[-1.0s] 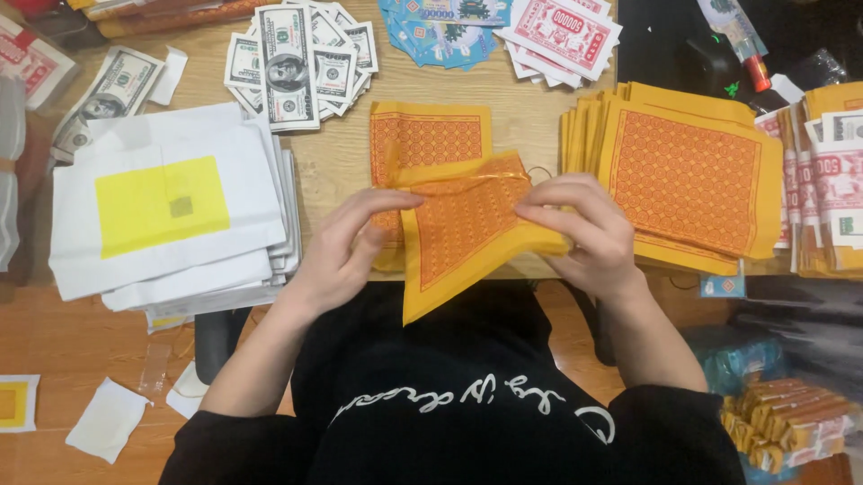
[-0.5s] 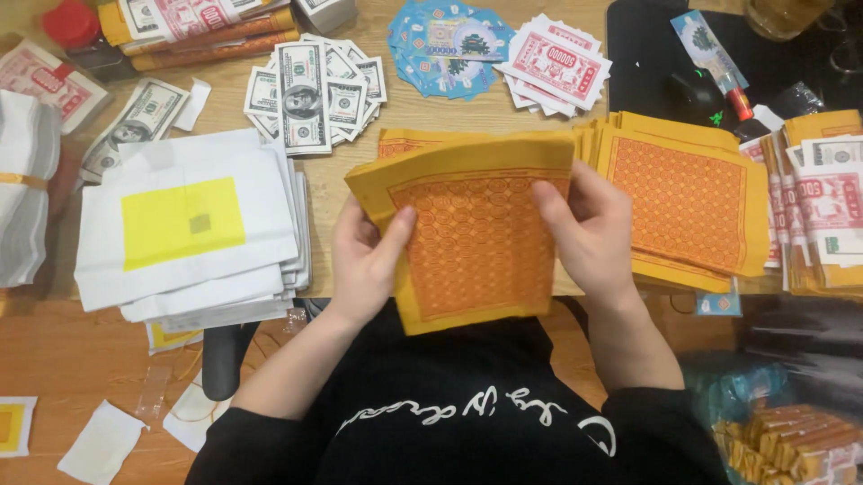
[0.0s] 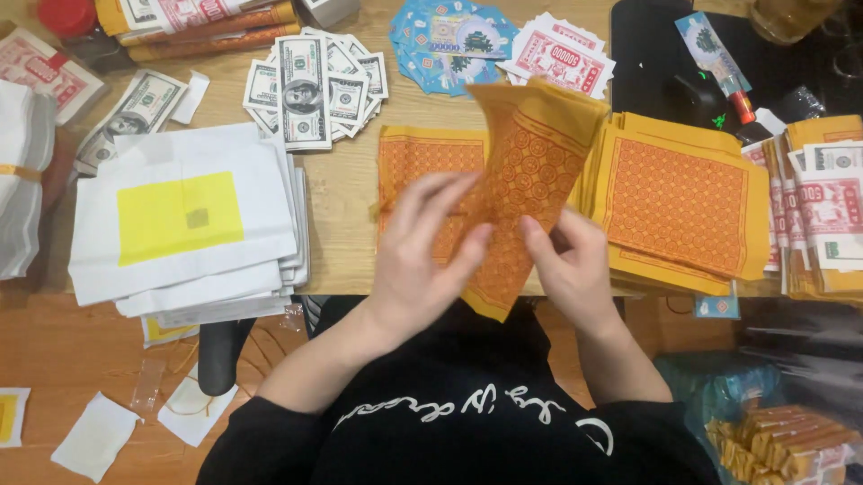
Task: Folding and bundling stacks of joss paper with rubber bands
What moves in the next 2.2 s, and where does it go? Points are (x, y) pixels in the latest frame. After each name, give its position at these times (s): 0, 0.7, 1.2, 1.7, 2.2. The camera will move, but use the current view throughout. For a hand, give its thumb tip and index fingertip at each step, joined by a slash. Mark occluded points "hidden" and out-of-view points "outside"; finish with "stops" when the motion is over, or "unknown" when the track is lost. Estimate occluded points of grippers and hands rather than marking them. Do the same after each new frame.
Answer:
stack of orange and yellow joss paper: (523, 195) (485, 198) (485, 216) stops
left hand: (481, 224)/(469, 174) (487, 224)/(488, 203) (481, 218)/(479, 193) (486, 226)/(477, 188) (488, 228)/(472, 171)
right hand: (517, 221)/(542, 251) (493, 251)/(516, 182) (481, 257)/(510, 177) (476, 262)/(505, 179) (484, 256)/(504, 180)

